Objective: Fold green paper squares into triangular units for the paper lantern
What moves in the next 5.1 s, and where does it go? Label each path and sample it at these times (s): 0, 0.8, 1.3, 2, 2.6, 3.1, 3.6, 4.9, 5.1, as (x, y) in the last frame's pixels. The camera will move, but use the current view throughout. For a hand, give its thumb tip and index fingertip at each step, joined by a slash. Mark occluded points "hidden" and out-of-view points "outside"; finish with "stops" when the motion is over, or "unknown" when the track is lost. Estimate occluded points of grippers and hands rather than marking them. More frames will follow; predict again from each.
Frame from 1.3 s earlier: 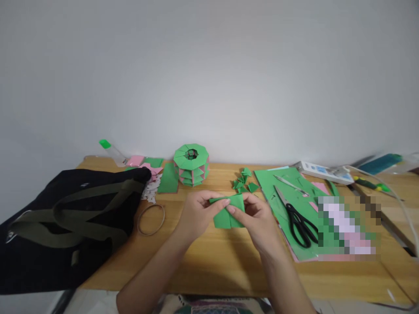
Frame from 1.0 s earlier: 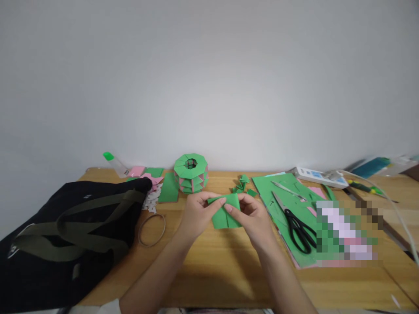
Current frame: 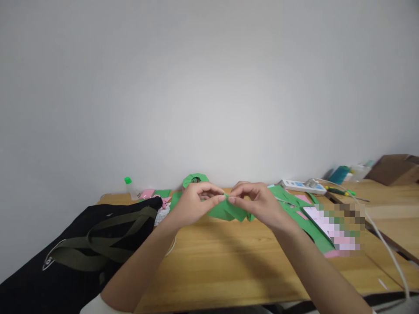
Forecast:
green paper square: (227, 208) (221, 193) (222, 166) (224, 167) (223, 162) (228, 161) (226, 166) (218, 195) (223, 186)
left hand: (224, 199)/(225, 196) (216, 183)/(218, 190) (216, 157)/(218, 161) (214, 153)/(214, 155) (210, 149)/(208, 150) (221, 159)/(219, 162) (222, 160)/(213, 143) (220, 167)/(218, 187) (212, 163)/(225, 168)
right hand: (228, 200)/(229, 203) (228, 188)/(226, 192) (227, 159)/(225, 165) (233, 155)/(232, 161) (232, 161)/(229, 157) (235, 157)/(239, 166) (230, 169)/(227, 175) (230, 180)/(231, 180) (227, 183)/(229, 173)

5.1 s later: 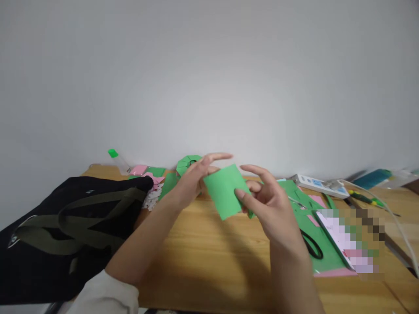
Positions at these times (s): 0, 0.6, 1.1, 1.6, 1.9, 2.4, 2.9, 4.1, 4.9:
green paper square: (227, 191) (224, 191) (226, 193) (237, 191) (238, 193) (235, 194) (236, 199) (236, 201) (238, 203)
left hand: (214, 155)/(234, 161) (214, 182)/(220, 182) (216, 185)/(220, 184) (221, 188)/(226, 177) (221, 192)/(231, 179) (229, 198)/(232, 178) (228, 202)/(228, 188) (230, 200)/(232, 194) (228, 196)/(231, 195)
right hand: (234, 190)/(238, 170) (237, 201)/(228, 188) (230, 208)/(222, 197) (236, 197)/(231, 193) (238, 198)/(232, 194) (240, 197)/(239, 193) (236, 202)/(238, 198) (238, 200)/(240, 202) (236, 201)/(240, 191)

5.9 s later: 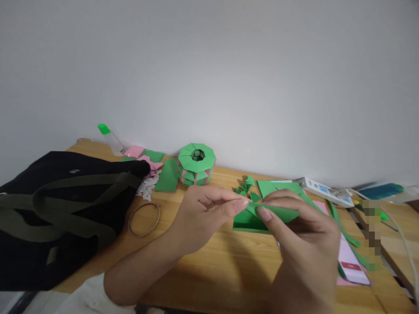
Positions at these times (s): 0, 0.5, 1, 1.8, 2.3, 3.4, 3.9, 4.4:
green paper square: (261, 215) (257, 216) (261, 216) (249, 210) (249, 209) (249, 182) (257, 179) (255, 183)
left hand: (246, 202)/(253, 208) (245, 203)/(252, 207) (246, 208)/(257, 210) (236, 191)/(240, 196) (239, 193)/(240, 208) (231, 181)/(228, 168) (235, 188)/(244, 174) (250, 200)/(250, 190)
right hand: (256, 210)/(261, 212) (252, 208)/(257, 209) (247, 212)/(250, 212) (249, 210)/(248, 211) (251, 211)/(250, 211) (261, 204)/(252, 201) (264, 195)/(272, 195) (263, 194)/(292, 180)

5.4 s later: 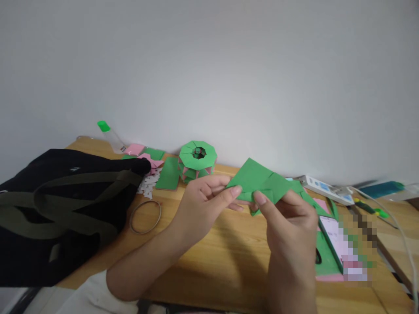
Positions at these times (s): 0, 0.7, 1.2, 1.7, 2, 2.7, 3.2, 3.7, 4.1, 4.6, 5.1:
green paper square: (257, 183) (259, 183) (268, 182) (272, 180) (276, 181) (267, 184) (257, 176) (258, 175) (261, 178) (256, 174) (260, 177)
left hand: (245, 186)/(247, 190) (249, 192)/(250, 185) (253, 189)/(256, 195) (246, 181)/(254, 199) (244, 178)/(252, 203) (249, 201)/(250, 212) (245, 189)/(244, 208) (244, 191)/(242, 211) (246, 191)/(248, 207) (242, 187)/(246, 202) (245, 190)/(247, 206)
right hand: (254, 194)/(256, 196) (254, 192)/(259, 195) (261, 190)/(267, 189) (265, 189)/(270, 189) (272, 189)/(275, 190) (263, 195)/(270, 199) (247, 196)/(249, 198) (247, 193)/(249, 195) (257, 192)/(262, 199) (272, 187)/(276, 192) (257, 192)/(255, 194)

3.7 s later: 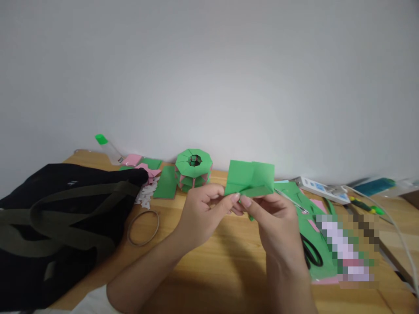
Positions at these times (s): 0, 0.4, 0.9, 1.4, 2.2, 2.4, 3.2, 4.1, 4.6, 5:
green paper square: (249, 180) (252, 182) (248, 179) (251, 182) (262, 183) (261, 182) (246, 187) (235, 217) (233, 202) (231, 205)
left hand: (237, 196)/(236, 215) (239, 196)/(241, 211) (235, 192)/(239, 207) (238, 195)/(240, 210) (236, 192)/(239, 204) (238, 198)/(243, 208) (234, 200)/(234, 212) (231, 193)/(230, 204) (225, 186)/(225, 189) (232, 192)/(234, 190)
right hand: (240, 197)/(242, 199) (249, 196)/(254, 202) (262, 191)/(266, 195) (249, 196)/(248, 198) (253, 192)/(255, 195) (252, 192)/(255, 199) (241, 199)/(241, 204) (236, 203)/(248, 220) (241, 197)/(231, 190) (239, 198)/(231, 191)

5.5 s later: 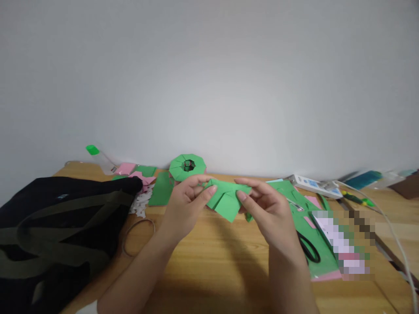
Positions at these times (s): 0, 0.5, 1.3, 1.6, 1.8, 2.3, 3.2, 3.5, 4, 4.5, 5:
green paper square: (226, 199) (228, 199) (225, 192) (228, 190) (229, 189) (231, 195) (229, 195) (230, 195) (236, 191) stops
left hand: (221, 186)/(216, 183) (224, 191)/(219, 189) (219, 186)/(220, 181) (221, 190)/(221, 182) (222, 192)/(225, 179) (226, 199)/(232, 189) (231, 199)/(231, 194) (230, 200)/(229, 196) (234, 202)/(232, 195) (231, 197)/(230, 194) (229, 198)/(230, 194)
right hand: (237, 192)/(233, 181) (240, 192)/(238, 177) (235, 210)/(227, 191) (234, 205)/(230, 193) (235, 206)/(231, 193) (240, 205)/(236, 206) (238, 193)/(246, 182) (237, 191)/(237, 199) (243, 186)/(244, 196) (246, 186)/(246, 196) (240, 189)/(243, 199)

